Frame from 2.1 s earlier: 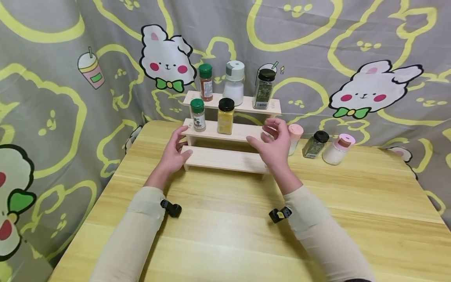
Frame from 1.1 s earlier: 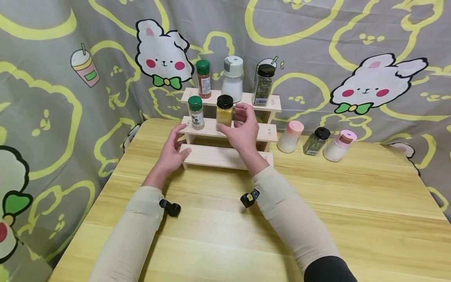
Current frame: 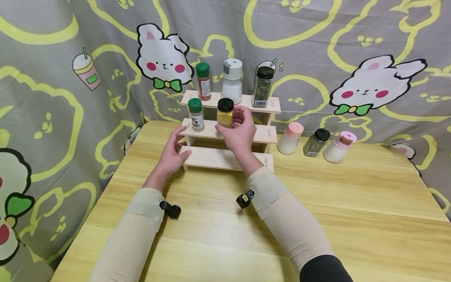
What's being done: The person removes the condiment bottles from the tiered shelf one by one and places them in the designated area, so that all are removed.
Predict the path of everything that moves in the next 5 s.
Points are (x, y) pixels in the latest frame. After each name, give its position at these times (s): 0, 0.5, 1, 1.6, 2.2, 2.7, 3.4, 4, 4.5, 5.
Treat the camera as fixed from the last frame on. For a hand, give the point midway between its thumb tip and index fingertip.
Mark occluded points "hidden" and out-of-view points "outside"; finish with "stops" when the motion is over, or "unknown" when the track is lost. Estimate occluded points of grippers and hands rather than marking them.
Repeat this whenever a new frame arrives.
yellow spice jar with black lid: (225, 114) (228, 115) (245, 117) (260, 119) (283, 126) (295, 135) (297, 146) (295, 155) (293, 158) (292, 159)
right hand: (225, 116) (228, 117) (245, 119) (260, 121) (282, 127) (294, 135) (297, 146) (295, 155) (296, 159) (294, 160)

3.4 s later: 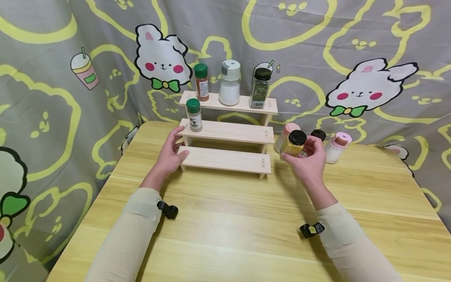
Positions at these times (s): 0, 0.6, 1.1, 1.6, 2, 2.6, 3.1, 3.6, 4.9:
yellow spice jar with black lid: (294, 146) (292, 154) (290, 158) stops
right hand: (294, 147) (292, 156) (292, 159) (291, 160) (293, 157) (297, 145) (287, 137) (262, 134) (221, 123)

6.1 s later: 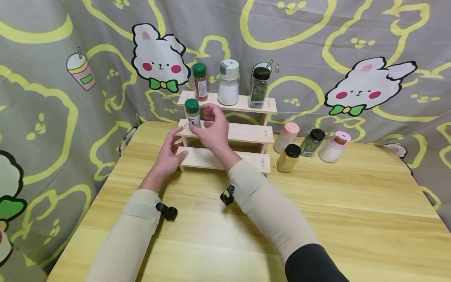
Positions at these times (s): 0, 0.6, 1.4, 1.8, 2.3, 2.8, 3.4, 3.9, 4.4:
small pale spice bottle with green cap: (193, 115) (193, 114) (196, 113) (200, 111) (211, 112) (226, 113) (248, 113) (272, 113) (291, 118)
right hand: (196, 115) (193, 113) (195, 112) (199, 112) (210, 113) (225, 114) (248, 113) (272, 113) (291, 118)

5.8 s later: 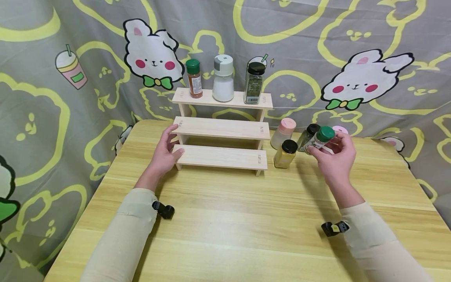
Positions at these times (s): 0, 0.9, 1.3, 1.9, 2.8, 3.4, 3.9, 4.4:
small pale spice bottle with green cap: (320, 140) (314, 152) (310, 156) (310, 157) (305, 159) stops
right hand: (320, 139) (315, 152) (312, 157) (312, 157) (316, 134) (305, 116) (288, 101) (275, 92)

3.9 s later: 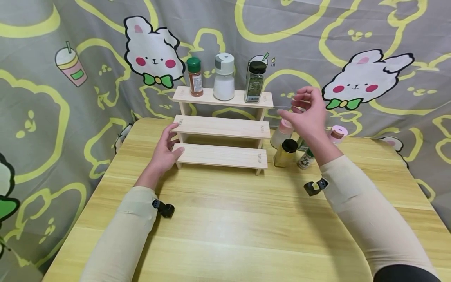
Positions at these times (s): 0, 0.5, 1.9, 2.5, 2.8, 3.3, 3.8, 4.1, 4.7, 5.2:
tall green herb jar with black lid and barcode label: (254, 82) (254, 82) (254, 82) (256, 82) (258, 80) (267, 81) (283, 84) (295, 87) (319, 96) (339, 111)
right hand: (289, 101) (276, 91) (254, 79) (255, 79) (258, 77) (266, 79) (282, 82) (294, 84) (319, 94) (338, 108)

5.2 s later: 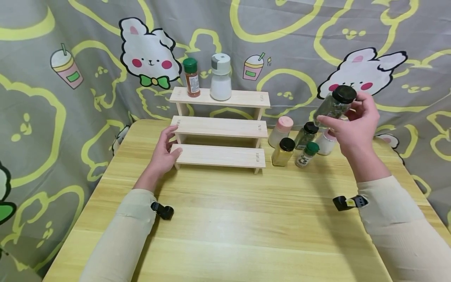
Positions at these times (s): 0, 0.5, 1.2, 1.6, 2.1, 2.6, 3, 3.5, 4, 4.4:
tall green herb jar with black lid and barcode label: (335, 109) (345, 122) (346, 140) (340, 147) (338, 154) (335, 158) stops
right hand: (334, 106) (346, 119) (348, 139) (342, 147) (340, 154) (336, 157) (335, 158) (338, 155) (348, 141) (343, 129)

